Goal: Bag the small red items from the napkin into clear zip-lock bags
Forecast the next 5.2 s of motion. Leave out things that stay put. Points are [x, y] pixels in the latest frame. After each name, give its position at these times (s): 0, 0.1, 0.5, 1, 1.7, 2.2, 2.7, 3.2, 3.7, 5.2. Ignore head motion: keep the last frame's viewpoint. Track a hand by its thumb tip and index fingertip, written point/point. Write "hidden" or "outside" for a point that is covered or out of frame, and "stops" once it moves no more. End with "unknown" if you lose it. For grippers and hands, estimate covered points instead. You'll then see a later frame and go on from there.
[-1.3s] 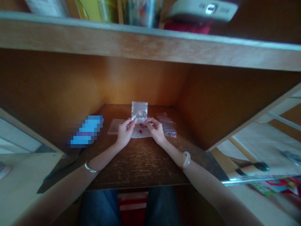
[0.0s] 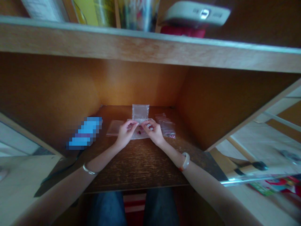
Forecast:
clear zip-lock bag: [140, 114] [142, 115] [142, 115] [143, 118] [140, 116] [115, 122] [116, 126] [120, 125] [117, 121] [117, 126]
left hand: [138, 124]/[138, 125] [138, 124]/[138, 125] [139, 124]/[139, 125] [139, 125]/[140, 125] [137, 122]/[137, 123] [110, 125]/[112, 130] unknown
right hand: [143, 124]/[141, 126] [142, 124]/[141, 126] [142, 124]/[141, 126] [141, 125]/[140, 127] [143, 122]/[140, 125] [125, 128]/[124, 130] [120, 139]/[117, 136] [169, 125]/[165, 118] [170, 126]/[167, 123] [167, 121]/[166, 119]

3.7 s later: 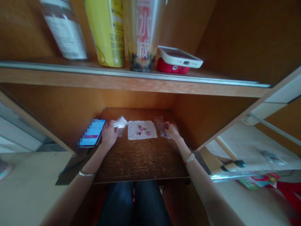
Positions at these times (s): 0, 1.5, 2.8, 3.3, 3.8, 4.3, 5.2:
clear zip-lock bag: [120, 124] [120, 128] [118, 130] stops
clear zip-lock bag: [163, 127] [162, 124] [151, 130] [153, 131] [152, 130] [150, 132] [148, 131]
left hand: [117, 128]/[115, 123] [127, 131]/[124, 131] [148, 134]/[151, 132] [149, 134]/[151, 132] [148, 134]/[150, 133] [146, 131]/[146, 131] [143, 130]/[147, 123]
right hand: [166, 128]/[164, 125] [164, 124]/[163, 122] [151, 133]/[150, 136] [152, 135]/[149, 136] [151, 135]/[149, 137] [151, 136]/[151, 140] [150, 129]/[148, 128]

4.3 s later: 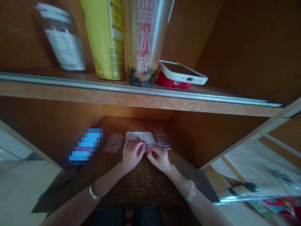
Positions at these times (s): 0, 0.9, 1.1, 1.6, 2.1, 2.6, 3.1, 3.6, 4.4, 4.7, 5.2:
clear zip-lock bag: [149, 146] [146, 145] [148, 143] [150, 144] [157, 141] [155, 140] [154, 139] [150, 141] [141, 148] [141, 148] [140, 145]
left hand: [144, 146]/[144, 145] [141, 144]/[145, 136] [145, 146]/[148, 141] [148, 148]/[149, 140] [145, 148]/[146, 148] [144, 151]/[146, 151] [145, 150]/[146, 150] [144, 148]/[144, 144] [135, 138]/[135, 138] [136, 138]/[136, 137] [134, 136]/[135, 137]
right hand: [149, 151]/[150, 156] [149, 144]/[146, 141] [151, 141]/[146, 139] [153, 139]/[149, 139] [158, 137]/[157, 136] [150, 141]/[158, 134] [150, 141]/[156, 134] [154, 141]/[153, 136] [147, 146]/[145, 145] [147, 147]/[146, 148] [150, 143]/[149, 144]

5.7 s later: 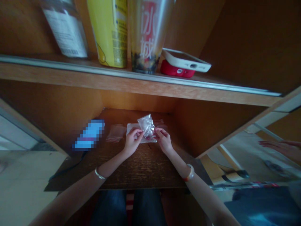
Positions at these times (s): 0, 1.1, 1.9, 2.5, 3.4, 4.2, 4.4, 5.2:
left hand: [144, 133]/[143, 133] [142, 131]/[142, 133] [144, 133]/[144, 134] [146, 134]/[146, 135] [146, 135]/[147, 136] [145, 134]/[146, 135] [144, 133]/[145, 134] [141, 132]/[139, 126]
right hand: [156, 129]/[156, 130] [152, 131]/[152, 132] [149, 134]/[150, 134] [148, 135]/[148, 135] [148, 136]/[148, 136] [149, 135]/[148, 135] [149, 134]/[148, 135] [149, 136]/[150, 126]

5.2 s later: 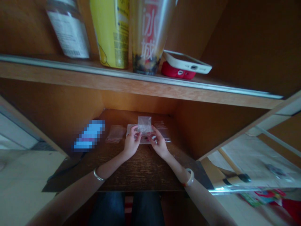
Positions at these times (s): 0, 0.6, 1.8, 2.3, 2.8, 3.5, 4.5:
clear zip-lock bag: [144, 125] [137, 124] [115, 133] stops
clear zip-lock bag: hidden hidden hidden [159, 130] [157, 127] [143, 142] [142, 147]
left hand: [141, 133]/[139, 127] [129, 132]/[130, 128] unknown
right hand: [148, 137]/[150, 127] [137, 145]/[135, 134] [151, 140]/[150, 136] [157, 136]/[160, 136] [161, 128]/[159, 129] [144, 137]/[145, 136] [157, 129]/[158, 128]

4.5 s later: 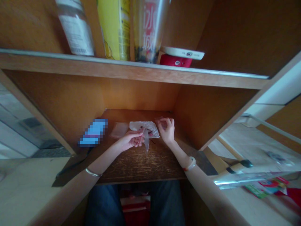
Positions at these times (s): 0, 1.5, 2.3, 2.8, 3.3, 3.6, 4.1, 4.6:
clear zip-lock bag: [146, 139] [140, 131] [143, 119] [148, 122] [150, 121] [150, 122] [148, 123] [147, 122]
left hand: [143, 134]/[143, 137] [138, 128]/[137, 130] [140, 124]/[142, 119] [144, 126]/[146, 120] [144, 128]/[143, 127] stops
right hand: [159, 122]/[160, 122] [143, 133]/[143, 137] [147, 121]/[146, 123] [148, 119]/[149, 119] unknown

